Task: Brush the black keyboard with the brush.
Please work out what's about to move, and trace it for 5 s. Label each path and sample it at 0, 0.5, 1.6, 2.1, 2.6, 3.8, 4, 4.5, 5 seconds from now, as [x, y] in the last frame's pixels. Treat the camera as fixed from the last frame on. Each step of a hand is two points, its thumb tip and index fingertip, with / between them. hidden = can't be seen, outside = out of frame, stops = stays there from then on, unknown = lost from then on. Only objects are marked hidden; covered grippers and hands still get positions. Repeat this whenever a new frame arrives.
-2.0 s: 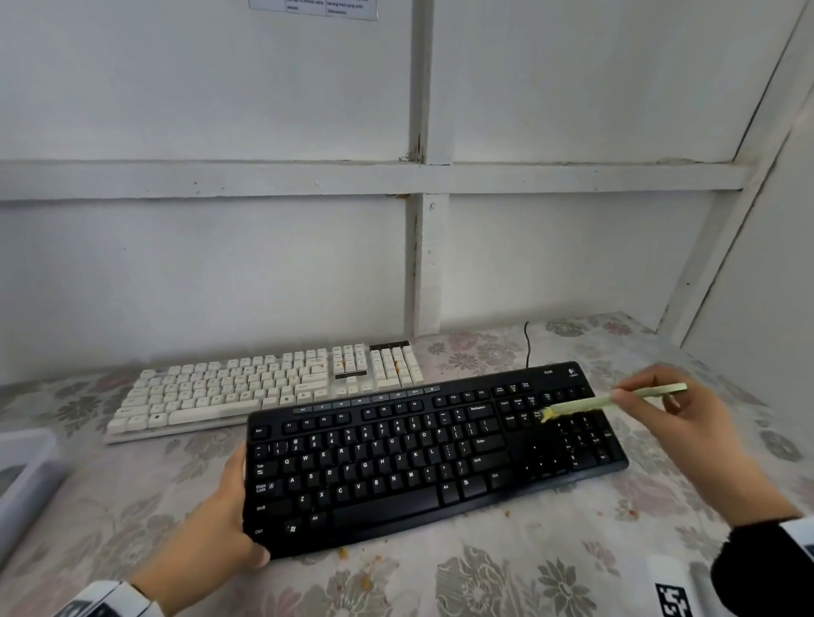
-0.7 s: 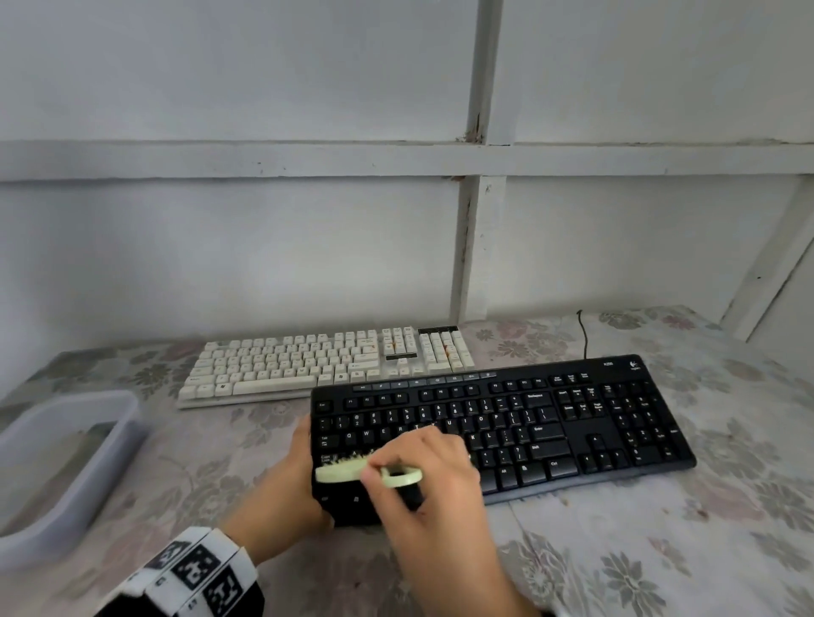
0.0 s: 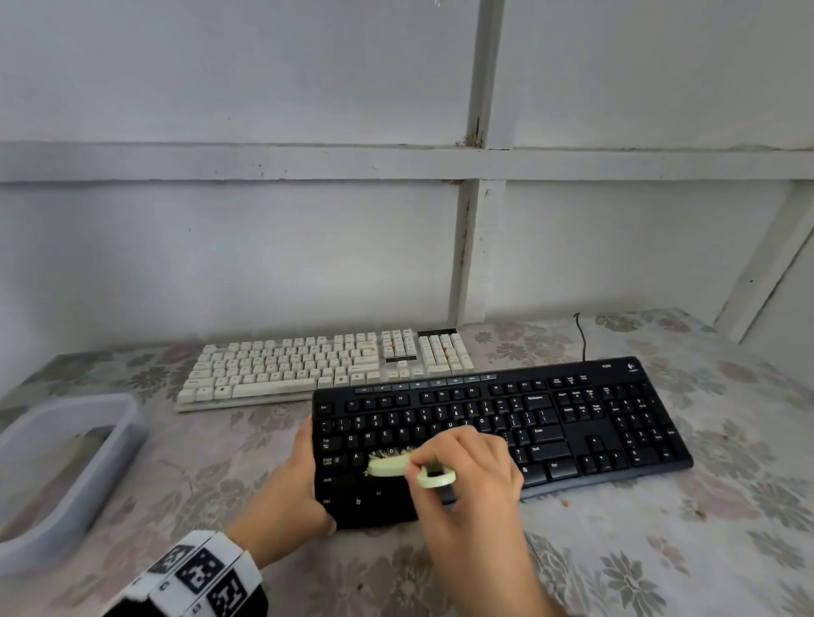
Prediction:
green hand brush with yellow bristles: [403, 466] [421, 463] [560, 443] [596, 437] [685, 416] [414, 487] [355, 501] [360, 501] [427, 479]
left hand: [331, 520]/[326, 405] [335, 521]/[335, 403] [337, 521]/[338, 405] [332, 523]/[339, 408] [333, 520]/[333, 413] [340, 520]/[339, 407] [353, 504]/[336, 405] [350, 510]/[338, 405] [335, 520]/[339, 405]
right hand: [403, 480]/[405, 474] [429, 473]/[431, 463] [573, 438]/[580, 435] [619, 431]/[630, 438] [712, 395]/[723, 398] [415, 496]/[422, 481] [355, 513]/[362, 494] [366, 514]/[376, 503] [436, 485]/[441, 474]

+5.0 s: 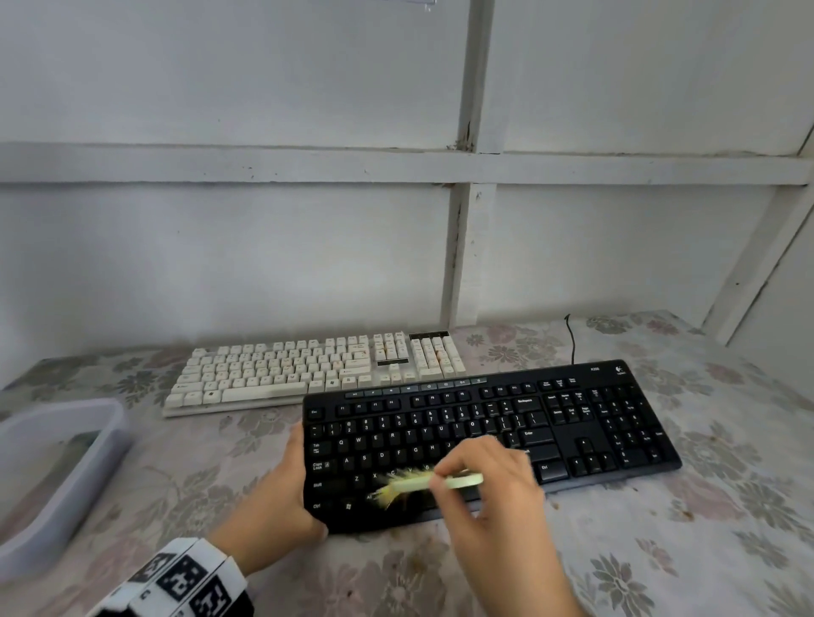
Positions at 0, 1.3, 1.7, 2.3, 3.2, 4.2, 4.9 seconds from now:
black keyboard: [490, 433] [497, 442] [482, 446] [484, 447] [495, 442] [493, 443] [502, 446]
green hand brush with yellow bristles: [417, 483] [603, 450] [639, 444] [679, 431] [388, 525] [477, 516] [622, 483]
left hand: [326, 526]/[329, 409] [322, 528]/[330, 412] [318, 534]/[309, 421] [318, 528]/[315, 419] [331, 521]/[325, 405] [319, 528]/[328, 407] [318, 528]/[325, 416]
right hand: [426, 489]/[430, 478] [618, 444]/[625, 441] [661, 424]/[674, 435] [746, 439]/[719, 425] [385, 560]/[394, 544] [489, 545]/[496, 540] [646, 483]/[655, 485]

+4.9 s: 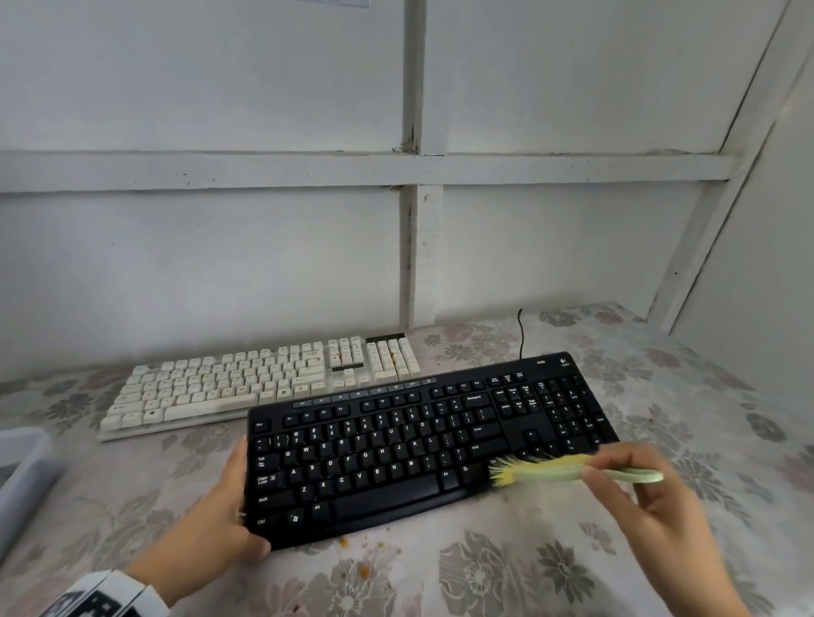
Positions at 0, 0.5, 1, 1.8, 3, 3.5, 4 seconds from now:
green hand brush with yellow bristles: [557, 472] [600, 463] [640, 448] [638, 448] [623, 454] [546, 427] [61, 453]
right hand: [578, 469]/[587, 471] [620, 473]/[628, 467] [697, 474]/[667, 446] [709, 462]/[673, 438] [667, 449]/[629, 421] [633, 440]/[560, 383] [144, 413]/[137, 390]

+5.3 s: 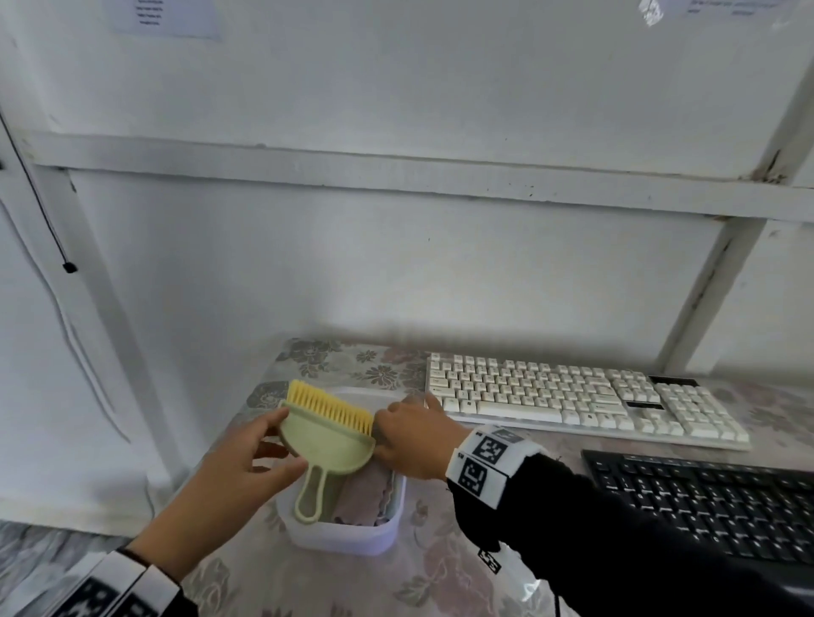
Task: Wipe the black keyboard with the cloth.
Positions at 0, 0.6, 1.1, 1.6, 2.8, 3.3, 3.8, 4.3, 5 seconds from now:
black keyboard: [731, 509] [731, 509] [731, 509] [731, 509] [776, 568] [770, 569] [796, 573] [805, 574] [790, 574]
green hand brush with yellow bristles: [326, 439] [320, 430] [354, 442] [472, 445] stops
grey cloth: [366, 494] [368, 471] [594, 396] [779, 497] [746, 505] [748, 517] outside outside [771, 516]
left hand: [307, 458]/[296, 406] [308, 462]/[298, 393] [346, 461]/[343, 391] [648, 499]/[620, 419] outside/[671, 524] outside/[652, 478] outside/[644, 492] outside/[649, 481] outside/[671, 505]
right hand: [377, 442]/[388, 430] [359, 433]/[370, 408] [574, 382]/[565, 348] [751, 460]/[726, 431] [669, 456]/[645, 452] [699, 492]/[680, 477] outside outside/[813, 422] [727, 489]/[699, 496]

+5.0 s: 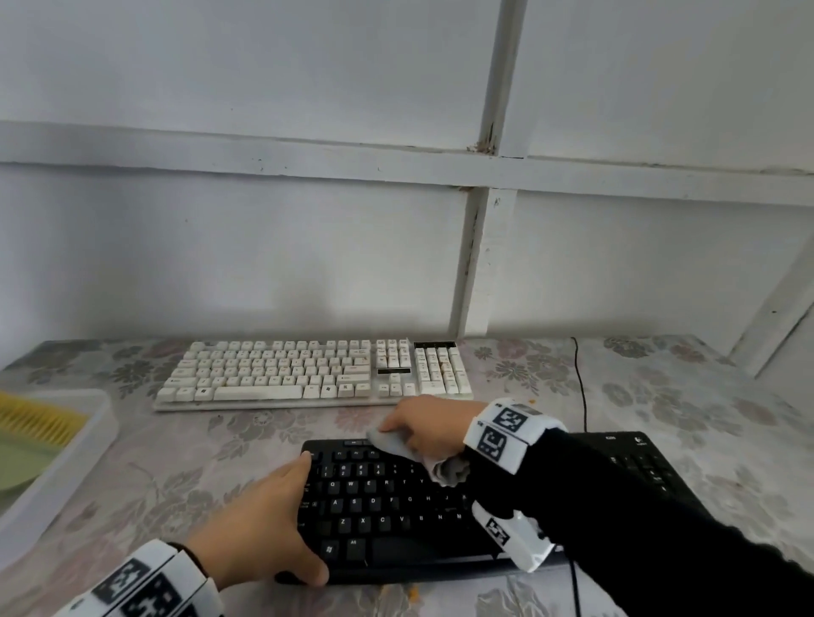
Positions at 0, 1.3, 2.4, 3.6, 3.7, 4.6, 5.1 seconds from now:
grey cloth: [426, 459] [408, 458] [550, 421] [531, 436] [448, 434] [588, 453] [656, 437]
left hand: [329, 575]/[343, 464] [320, 578]/[324, 456] [318, 581]/[329, 451] [316, 585]/[331, 469] [317, 583]/[334, 470] [320, 577]/[330, 475] [316, 585]/[328, 470]
right hand: [406, 440]/[391, 450] [398, 437]/[366, 429] [491, 403]/[515, 418] [493, 416]/[491, 421] [404, 415]/[411, 419] [549, 429]/[572, 443] [629, 420]/[658, 434]

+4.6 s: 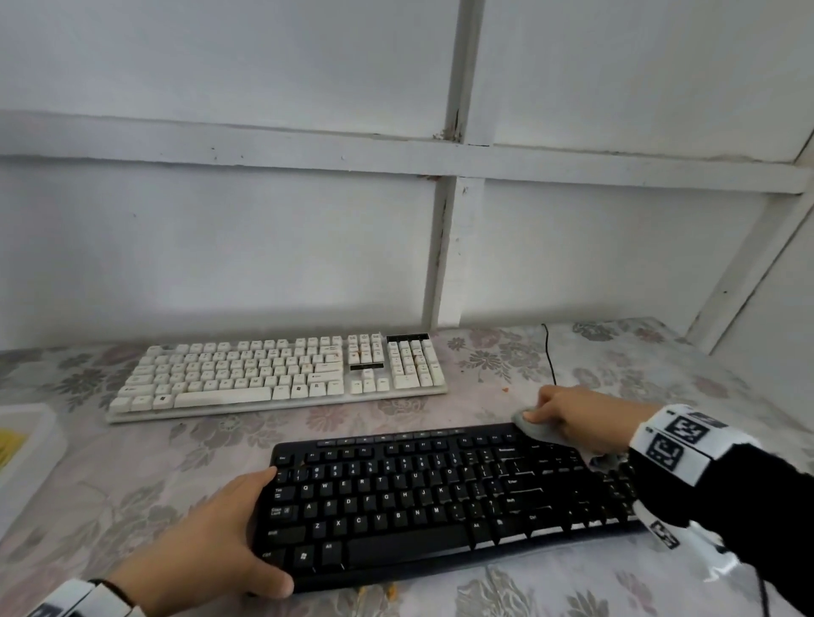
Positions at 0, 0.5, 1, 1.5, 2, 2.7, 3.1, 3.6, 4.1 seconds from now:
grey cloth: [560, 438] [623, 418] [600, 430] [342, 457] [351, 454] [309, 468] [396, 459] [399, 445] [495, 447]
left hand: [294, 586]/[301, 480] [290, 596]/[299, 474] [286, 600]/[300, 473] [287, 605]/[314, 476] [285, 593]/[304, 473] [289, 592]/[321, 486] [288, 593]/[308, 474] [285, 598]/[310, 482] [287, 594]/[310, 474]
right hand: [522, 416]/[544, 429] [598, 403]/[625, 414] [570, 409]/[590, 422] [334, 449]/[319, 453] [375, 451]/[352, 452] [324, 464]/[308, 470] [418, 459]/[394, 454] [410, 444]/[412, 457] [511, 437]/[495, 441]

